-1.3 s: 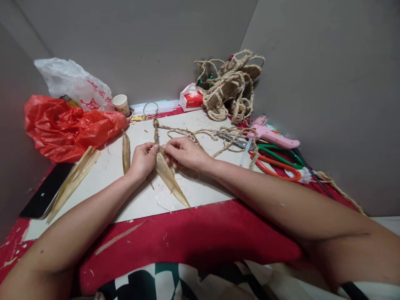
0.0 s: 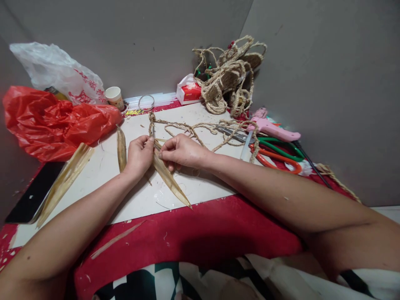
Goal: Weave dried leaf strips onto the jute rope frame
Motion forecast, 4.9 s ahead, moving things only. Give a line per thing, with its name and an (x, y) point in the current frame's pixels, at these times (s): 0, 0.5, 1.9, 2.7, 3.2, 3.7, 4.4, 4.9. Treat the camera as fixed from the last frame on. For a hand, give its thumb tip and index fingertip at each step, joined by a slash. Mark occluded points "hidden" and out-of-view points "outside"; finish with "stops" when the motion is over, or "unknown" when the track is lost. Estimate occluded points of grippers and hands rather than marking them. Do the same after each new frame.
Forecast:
wide dried leaf strip: (169, 178) (169, 177) (175, 176) (101, 163) (101, 172) stops
jute rope frame with leaf braid: (152, 131) (152, 129) (152, 131) (151, 131) (150, 131) (154, 130) (159, 126) (160, 129)
right hand: (162, 157)/(163, 161) (160, 158)/(162, 160) outside (74, 152)/(99, 152) (164, 134)/(166, 134) (161, 141)/(163, 138) (165, 139)/(168, 148) (165, 141)/(168, 150)

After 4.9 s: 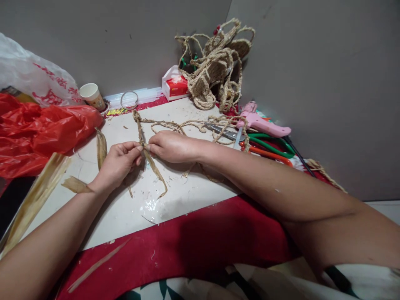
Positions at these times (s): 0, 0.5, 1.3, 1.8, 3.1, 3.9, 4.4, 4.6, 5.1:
jute rope frame with leaf braid: (141, 134) (136, 133) (132, 131) (129, 131) (132, 134) (133, 134) (138, 138) stops
left hand: (145, 148)/(143, 156) (143, 149)/(142, 156) (143, 145)/(147, 150) (138, 144)/(137, 149) (140, 158)/(142, 151) (142, 150)/(139, 159) (146, 154)/(142, 163) stops
right hand: (148, 147)/(153, 156) (144, 148)/(151, 159) (143, 151)/(140, 159) (139, 135)/(146, 146) (138, 154)/(147, 157) (138, 154)/(142, 159) (147, 158)/(148, 166) (147, 159)/(150, 165) (144, 173)/(148, 179)

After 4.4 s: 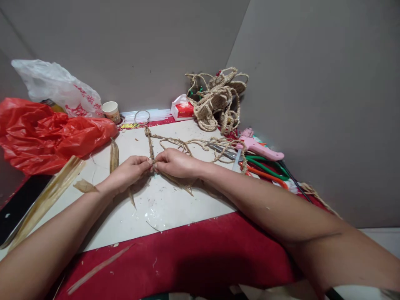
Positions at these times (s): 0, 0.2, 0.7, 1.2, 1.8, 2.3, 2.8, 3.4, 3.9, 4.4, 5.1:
wide dried leaf strip: (86, 187) (86, 187) (86, 187) (86, 187) (86, 187) (86, 187) (86, 187) (86, 187) (65, 194) (85, 177) (162, 200)
left hand: (157, 163)/(152, 171) (157, 163)/(151, 171) (157, 163)/(151, 172) (157, 164)/(154, 168) (153, 167)/(152, 174) (163, 170)/(161, 178) (159, 162)/(157, 173) (155, 168)/(155, 175) unknown
right hand: (157, 168)/(157, 175) (157, 168)/(159, 174) (153, 180)/(156, 187) (151, 154)/(159, 166) (153, 164)/(158, 172) (157, 167)/(160, 169) (157, 167)/(156, 175) (157, 165)/(155, 165) (85, 195)/(85, 192) (78, 144)/(87, 135) (151, 178)/(157, 183)

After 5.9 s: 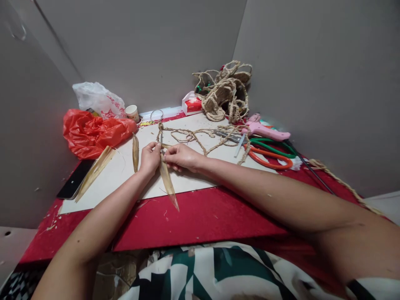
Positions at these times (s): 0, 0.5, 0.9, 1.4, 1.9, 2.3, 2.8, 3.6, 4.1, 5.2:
wide dried leaf strip: (168, 182) (164, 185) (166, 182) (168, 177) (173, 176) (172, 177) (168, 179) (168, 180) (169, 185) (173, 180)

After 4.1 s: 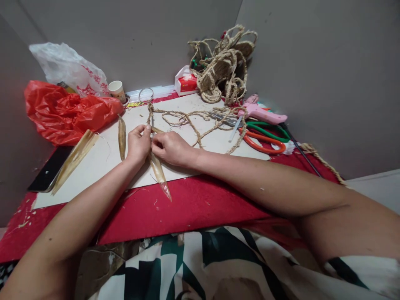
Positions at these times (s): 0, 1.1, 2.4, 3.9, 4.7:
wide dried leaf strip: (159, 172) (163, 167) (171, 144) (91, 166) (91, 166)
jute rope frame with leaf braid: (151, 118) (150, 119) (147, 117) (136, 121) (146, 118)
right hand: (153, 146)/(155, 152) (157, 146)/(159, 152) (168, 106)/(168, 112) (118, 124)/(120, 131) (157, 121)/(158, 119)

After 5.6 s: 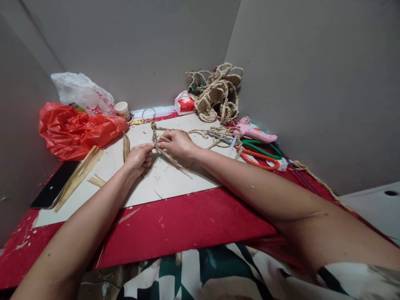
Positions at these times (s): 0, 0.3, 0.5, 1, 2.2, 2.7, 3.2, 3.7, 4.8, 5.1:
right hand: (157, 145)/(160, 148) (164, 130)/(164, 139) (167, 116)/(168, 129) (158, 140)/(159, 141) (167, 129)/(168, 132) (164, 142)/(161, 143) (161, 146)/(163, 150) (172, 129)/(171, 129) (160, 148)/(163, 149) (160, 148)/(160, 151)

